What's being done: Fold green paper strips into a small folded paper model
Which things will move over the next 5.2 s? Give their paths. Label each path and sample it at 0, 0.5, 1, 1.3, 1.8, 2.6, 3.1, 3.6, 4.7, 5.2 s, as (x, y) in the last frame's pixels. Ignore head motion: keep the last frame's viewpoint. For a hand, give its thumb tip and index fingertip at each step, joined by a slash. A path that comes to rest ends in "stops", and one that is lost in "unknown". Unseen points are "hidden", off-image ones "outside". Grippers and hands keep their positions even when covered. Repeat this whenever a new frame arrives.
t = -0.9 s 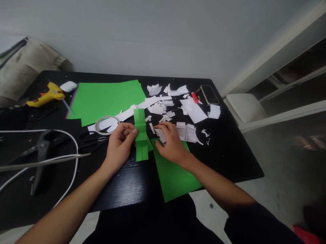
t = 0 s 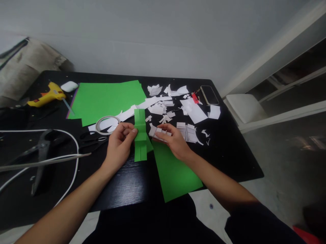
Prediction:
creased green paper strip: (141, 135) (141, 136) (141, 135) (140, 136) (141, 136) (147, 138) (147, 148) (146, 147) (148, 144) (151, 145)
left hand: (139, 130)/(135, 130) (139, 130)/(135, 131) (139, 130)/(136, 130) (139, 130)/(135, 131) (139, 131)/(136, 131) (146, 136)/(143, 134) (144, 138)/(147, 139) (144, 138)/(147, 137) (145, 137)/(147, 138) (144, 140)/(147, 137)
right hand: (155, 131)/(158, 128) (150, 137)/(155, 135) (155, 138)/(153, 139) (154, 140)/(149, 136) (158, 138)/(151, 134) (154, 137)/(153, 135) (154, 138)/(152, 139) (153, 143)/(150, 139) (153, 141)/(152, 135) (154, 143)/(151, 136)

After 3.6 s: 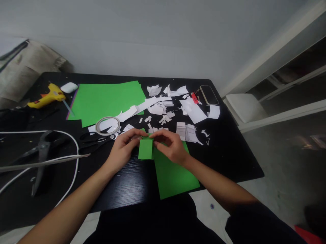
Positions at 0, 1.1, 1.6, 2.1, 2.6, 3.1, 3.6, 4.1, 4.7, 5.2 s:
creased green paper strip: (146, 147) (148, 144) (151, 145) (150, 142) (147, 139) (148, 135) (147, 139) stops
left hand: (143, 138)/(147, 137) (145, 138)/(146, 138) (143, 141)/(147, 138) (148, 141)/(148, 134) (146, 138)/(142, 133) (145, 138)/(141, 131) (150, 142)/(147, 137) (147, 138)/(146, 139) (146, 137)/(147, 140) (150, 142)/(146, 138)
right hand: (152, 143)/(150, 139) (153, 141)/(151, 135) (154, 143)/(151, 136) (151, 140)/(151, 135) (155, 138)/(152, 136) (152, 139)/(156, 134) (151, 141)/(153, 132) (150, 140)/(153, 137) (150, 139)/(154, 136) (152, 136)/(154, 136)

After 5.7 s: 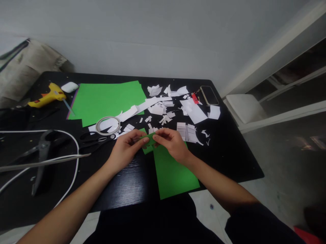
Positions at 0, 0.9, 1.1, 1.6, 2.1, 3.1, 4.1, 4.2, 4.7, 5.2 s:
left hand: (149, 139)/(148, 139) (148, 138)/(147, 142) (147, 137)/(147, 140) (147, 137)/(146, 141) (147, 138)/(145, 141) (148, 140)/(148, 141) (152, 147)/(154, 135) (152, 147)/(154, 134) (149, 145)/(152, 132) (147, 139)/(145, 134)
right hand: (151, 137)/(153, 137) (151, 138)/(154, 138) (150, 140)/(153, 139) (150, 139)/(154, 136) (151, 140)/(156, 129) (152, 139)/(151, 132) (157, 137)/(151, 130) (157, 140)/(151, 130) (152, 138)/(152, 131) (150, 139)/(152, 136)

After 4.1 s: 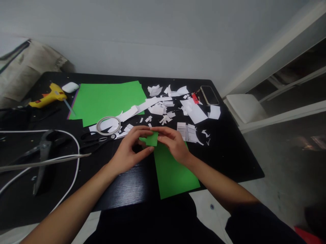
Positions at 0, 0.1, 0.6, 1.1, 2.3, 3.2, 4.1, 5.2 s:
left hand: (152, 147)/(154, 135) (152, 147)/(154, 134) (149, 145)/(152, 132) (147, 139)/(145, 134) (148, 140)/(147, 139) (148, 142)/(148, 140) (147, 141)/(147, 139) (148, 139)/(144, 132)
right hand: (157, 137)/(151, 130) (157, 139)/(151, 130) (153, 138)/(152, 131) (150, 139)/(152, 136) (150, 140)/(154, 137) (150, 142)/(152, 140) (149, 142)/(151, 138) (150, 140)/(153, 133)

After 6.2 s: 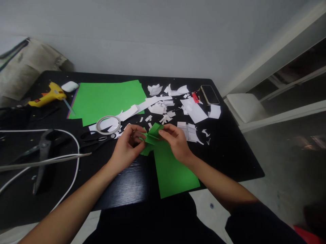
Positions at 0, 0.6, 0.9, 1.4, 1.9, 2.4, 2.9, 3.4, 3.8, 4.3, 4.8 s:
creased green paper strip: (152, 135) (155, 138) (143, 133) (132, 134) (135, 133) (135, 132) (142, 140) (146, 139) stops
left hand: (147, 143)/(143, 132) (147, 147)/(149, 137) (136, 136)/(134, 125) (131, 140)/(132, 130) (131, 134)/(137, 130) (137, 129)/(134, 124) (140, 132)/(142, 130) (144, 136)/(144, 128) stops
right hand: (157, 131)/(159, 131) (164, 126)/(169, 120) (164, 126)/(167, 121) (160, 139)/(153, 126) (157, 133)/(156, 121) (153, 136)/(158, 131) (159, 128)/(158, 129) (157, 131)/(158, 128) (156, 133)/(154, 129) (156, 132)/(156, 129) (154, 134)/(155, 131)

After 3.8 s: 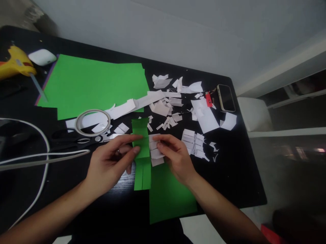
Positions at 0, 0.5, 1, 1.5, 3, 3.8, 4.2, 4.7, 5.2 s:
small folded white paper model: (157, 149) (155, 151) (154, 151) (154, 152) (153, 154) (153, 158) (153, 159) (154, 161) (154, 163)
left hand: (138, 149)/(141, 139) (137, 146)/(139, 136) (137, 148)/(138, 138) (140, 149)/(135, 130) (141, 150)/(135, 134) (143, 149)/(136, 136) (143, 148)/(136, 142) (143, 151)/(140, 150) (143, 152)/(140, 149)
right hand: (156, 144)/(154, 139) (155, 145)/(156, 138) (153, 147)/(154, 141) (151, 147)/(156, 143) (149, 148)/(155, 142) (148, 157)/(149, 144) (148, 157)/(151, 147) (148, 160)/(151, 152) (148, 163)/(152, 154)

